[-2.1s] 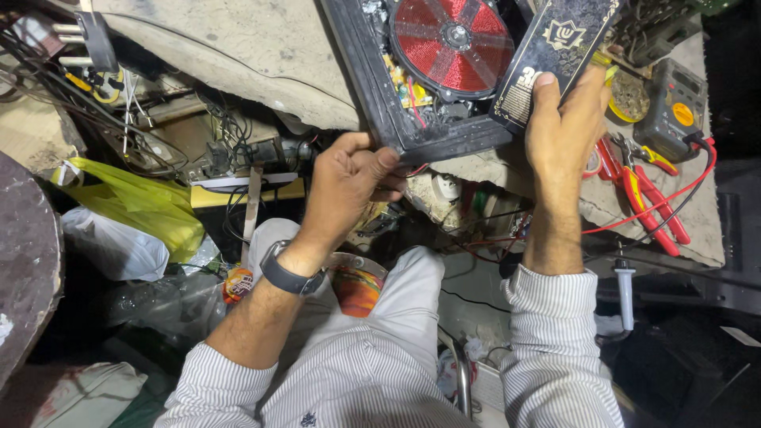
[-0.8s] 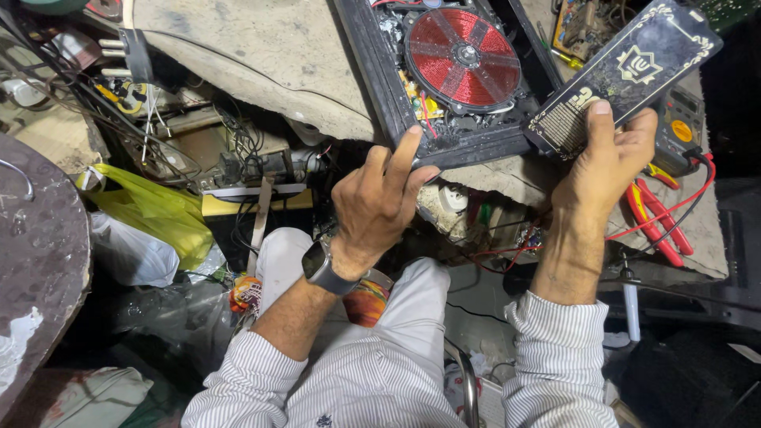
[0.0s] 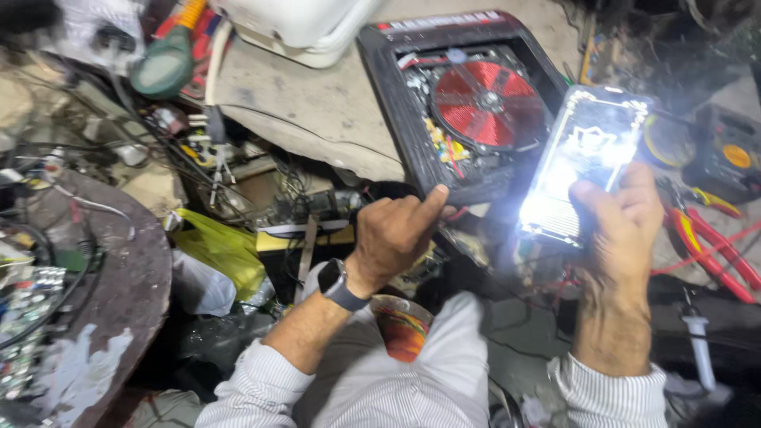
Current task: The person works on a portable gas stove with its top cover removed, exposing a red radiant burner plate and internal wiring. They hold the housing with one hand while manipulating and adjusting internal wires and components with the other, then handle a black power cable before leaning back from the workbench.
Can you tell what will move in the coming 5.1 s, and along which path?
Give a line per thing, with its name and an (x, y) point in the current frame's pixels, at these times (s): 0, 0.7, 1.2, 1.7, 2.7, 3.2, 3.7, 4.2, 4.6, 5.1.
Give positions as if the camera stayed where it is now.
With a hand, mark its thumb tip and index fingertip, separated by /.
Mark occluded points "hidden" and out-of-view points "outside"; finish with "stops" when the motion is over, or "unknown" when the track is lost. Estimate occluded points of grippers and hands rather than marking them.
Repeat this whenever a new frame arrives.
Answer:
black induction cooktop with exposed red coil: (476, 93) (463, 92) (463, 92) (463, 92) (447, 92) (457, 92) (465, 89) (459, 85) (430, 65) (430, 65)
black card with gold print: (585, 164) (435, 227) (434, 225) (420, 220) (454, 234) (463, 240) (459, 229) (454, 242) (451, 233) hidden
left hand: (443, 212)/(442, 188) (415, 212)/(399, 186) (391, 176)/(403, 188) (390, 185)/(372, 159) (428, 211)/(445, 177) (440, 201)/(474, 160) (481, 191)/(489, 178) (482, 203)/(478, 186) (475, 200)/(468, 187) (458, 217)/(447, 206)
right hand: (580, 185)/(600, 154) (478, 258)/(461, 231) (463, 257)/(447, 225) (454, 251)/(439, 207) (484, 262)/(472, 223) (492, 257)/(480, 226) (491, 251)/(484, 216) (483, 243)/(477, 215) (476, 237)/(471, 215) (460, 229)/(461, 223)

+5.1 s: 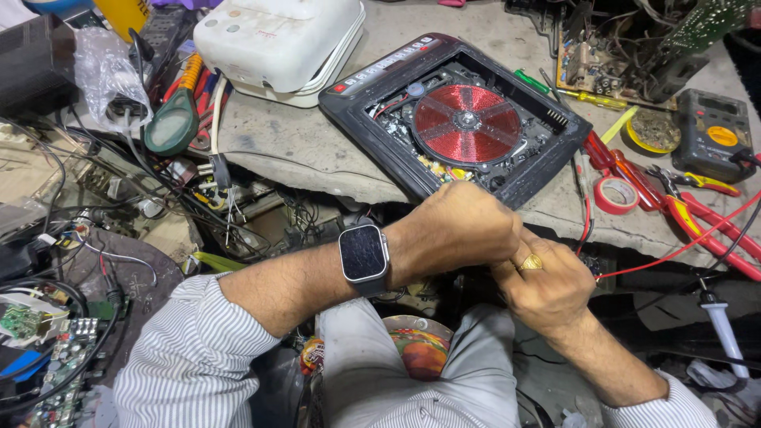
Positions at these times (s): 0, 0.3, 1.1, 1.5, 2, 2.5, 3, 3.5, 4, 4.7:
black induction cooktop with exposed red coil: (452, 117) (452, 117) (442, 112) (434, 112) (420, 115) (413, 117) (411, 126) (423, 126) (414, 137) (414, 139)
black card with gold print: hidden hidden (461, 245) (493, 234) (537, 238) (560, 247) (585, 263) (597, 242) (577, 240) (585, 240)
left hand: (497, 242)/(485, 233) (493, 240)/(478, 229) (430, 205)/(436, 171) (405, 215)/(405, 161) (437, 221)/(414, 180) (460, 224)/(432, 191) (487, 228)/(452, 202) (504, 231)/(469, 200) (446, 58)/(422, 56) (461, 50)/(414, 70)
right hand: (500, 253)/(500, 247) (494, 249)/(497, 243) (488, 253)/(477, 228) (505, 235)/(504, 220) (537, 217)/(578, 175) (556, 212)/(580, 185) (570, 215)/(589, 186) (580, 194)/(598, 178) (577, 193)/(586, 181) (581, 184)/(593, 176)

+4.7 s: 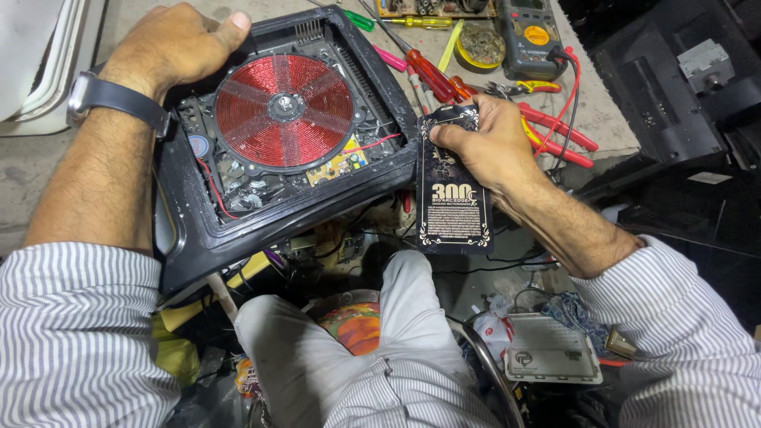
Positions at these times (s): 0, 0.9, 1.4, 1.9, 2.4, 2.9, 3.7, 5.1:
black induction cooktop with exposed red coil: (253, 128) (257, 122) (260, 119) (262, 119) (265, 124) (270, 124) (266, 121) (264, 119)
black card with gold print: (453, 181) (460, 171) (459, 170) (471, 162) (468, 175) (466, 171) (447, 152) (467, 164)
left hand: (261, 10)/(218, 43) (273, 0)/(227, 33) outside/(231, 35) (280, 0)/(230, 31) (369, 88)/(356, 67) (417, 120)/(418, 115) (387, 84)/(372, 83) (419, 133)/(410, 120)
right hand: (433, 129)/(440, 117) (441, 122)/(451, 114) (444, 116)/(456, 109) (447, 119)/(454, 110) (452, 124)/(462, 108) (450, 122)/(458, 111) (424, 101)/(440, 84) (460, 115)/(464, 99)

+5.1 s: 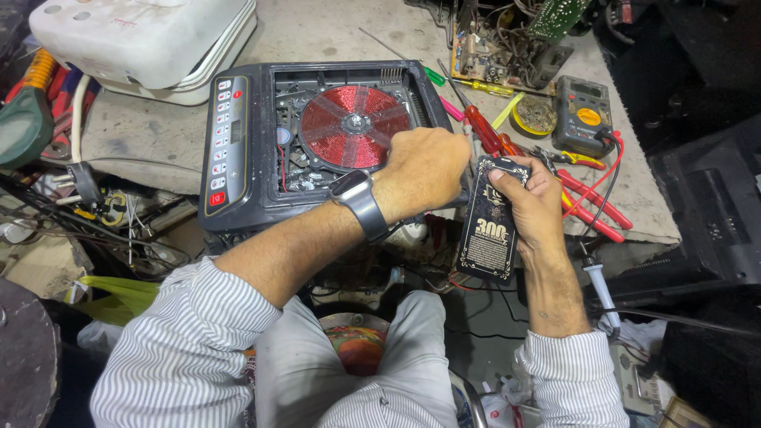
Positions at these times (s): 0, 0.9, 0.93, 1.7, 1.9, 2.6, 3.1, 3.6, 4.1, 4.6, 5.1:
black induction cooktop with exposed red coil: (326, 137) (333, 147) stops
black card with gold print: (492, 219) (502, 231) (503, 231) (522, 214) (524, 213) (511, 229) (511, 231) (510, 230) (511, 219) (509, 219) (514, 211)
left hand: (451, 178)/(447, 166) (445, 181)/(425, 181) (446, 180)/(426, 181) (420, 169)/(416, 158) (348, 122)/(362, 62) (69, 234)/(30, 223) (161, 266)/(109, 246) (152, 160)/(115, 106) outside (426, 246)/(428, 175) (417, 249)/(418, 201)
right hand: (494, 173)/(502, 161) (504, 184)/(512, 170) (505, 184)/(513, 170) (528, 184)/(538, 158) (531, 186)/(546, 156) (517, 197)/(511, 183) (515, 199)/(509, 185) (514, 197)/(508, 183) (515, 188)/(510, 175) (515, 186)/(514, 172) (512, 186)/(529, 155)

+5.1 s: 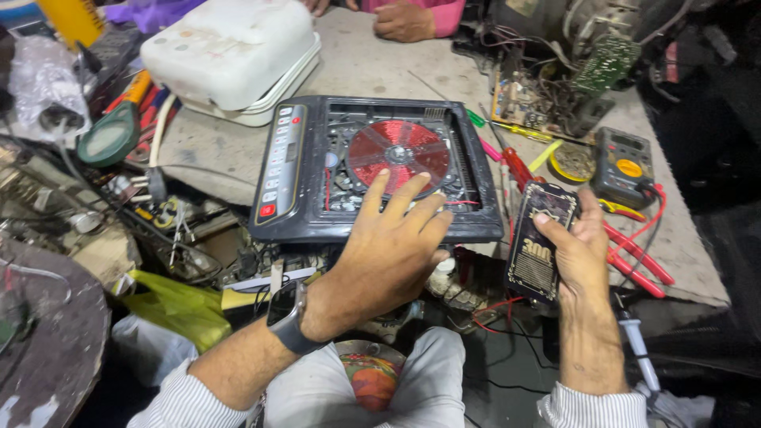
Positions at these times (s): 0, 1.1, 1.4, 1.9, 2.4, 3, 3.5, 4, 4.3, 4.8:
black induction cooktop with exposed red coil: (373, 164) (365, 165) (360, 160) (361, 163) (363, 163) (358, 162) (353, 165) (356, 162) (362, 156) (363, 156)
black card with gold print: (540, 240) (542, 268) (547, 265) (548, 264) (549, 263) (543, 263) (544, 274) (540, 278) (530, 270) (518, 267)
left hand: (442, 260)/(447, 213) (465, 252)/(442, 225) (464, 248)/(441, 219) (450, 250)/(473, 170) (471, 211)/(501, 172) (462, 193)/(490, 170) (473, 189)/(492, 171) (480, 187)/(499, 169) (487, 184)/(506, 163) (488, 183)/(502, 166)
right hand: (539, 216)/(558, 188) (523, 238)/(521, 212) (520, 230)/(522, 212) (520, 230)/(515, 215) (524, 228)/(520, 204) (516, 230)/(513, 210) (520, 238)/(516, 212) (515, 230)/(520, 211) (517, 220)/(525, 214) (521, 214)/(533, 212)

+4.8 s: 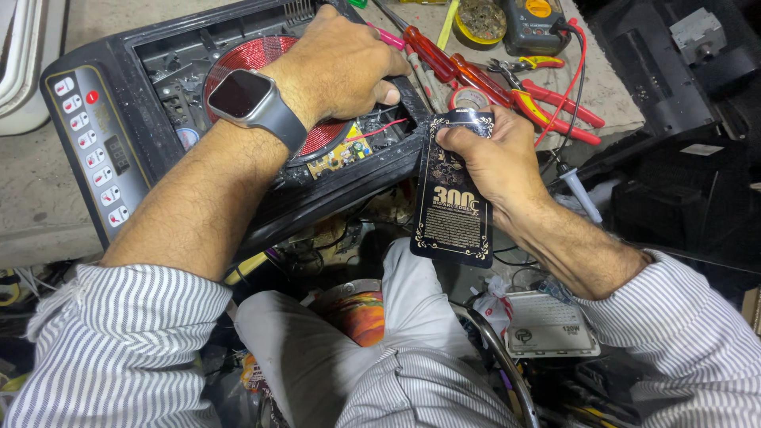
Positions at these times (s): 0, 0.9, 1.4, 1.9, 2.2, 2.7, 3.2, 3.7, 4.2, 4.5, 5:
black induction cooktop with exposed red coil: (235, 119) (230, 134) (218, 140) (235, 131) (240, 137) (236, 135) (243, 135) stops
black card with gold print: (457, 188) (448, 199) (438, 199) (469, 191) (476, 201) (448, 192) (483, 191) (466, 184) stops
left hand: (393, 102)/(400, 75) (380, 114)/(388, 89) (366, 121)/(376, 95) (387, 111)/(399, 82) (397, 118)/(406, 91) (391, 117)/(405, 91) (394, 123)/(403, 81) (393, 120)/(401, 80) (394, 122)/(401, 83) (394, 124)/(400, 88) (390, 127)/(394, 96)
right hand: (442, 132)/(452, 124) (426, 150)/(437, 141) (412, 154)/(418, 141) (438, 147)/(445, 132) (443, 153)/(450, 136) (426, 140)/(437, 128) (452, 148)/(451, 126) (441, 142)/(444, 119) (438, 140)/(443, 126) (436, 137)/(443, 124) (434, 133)/(441, 125)

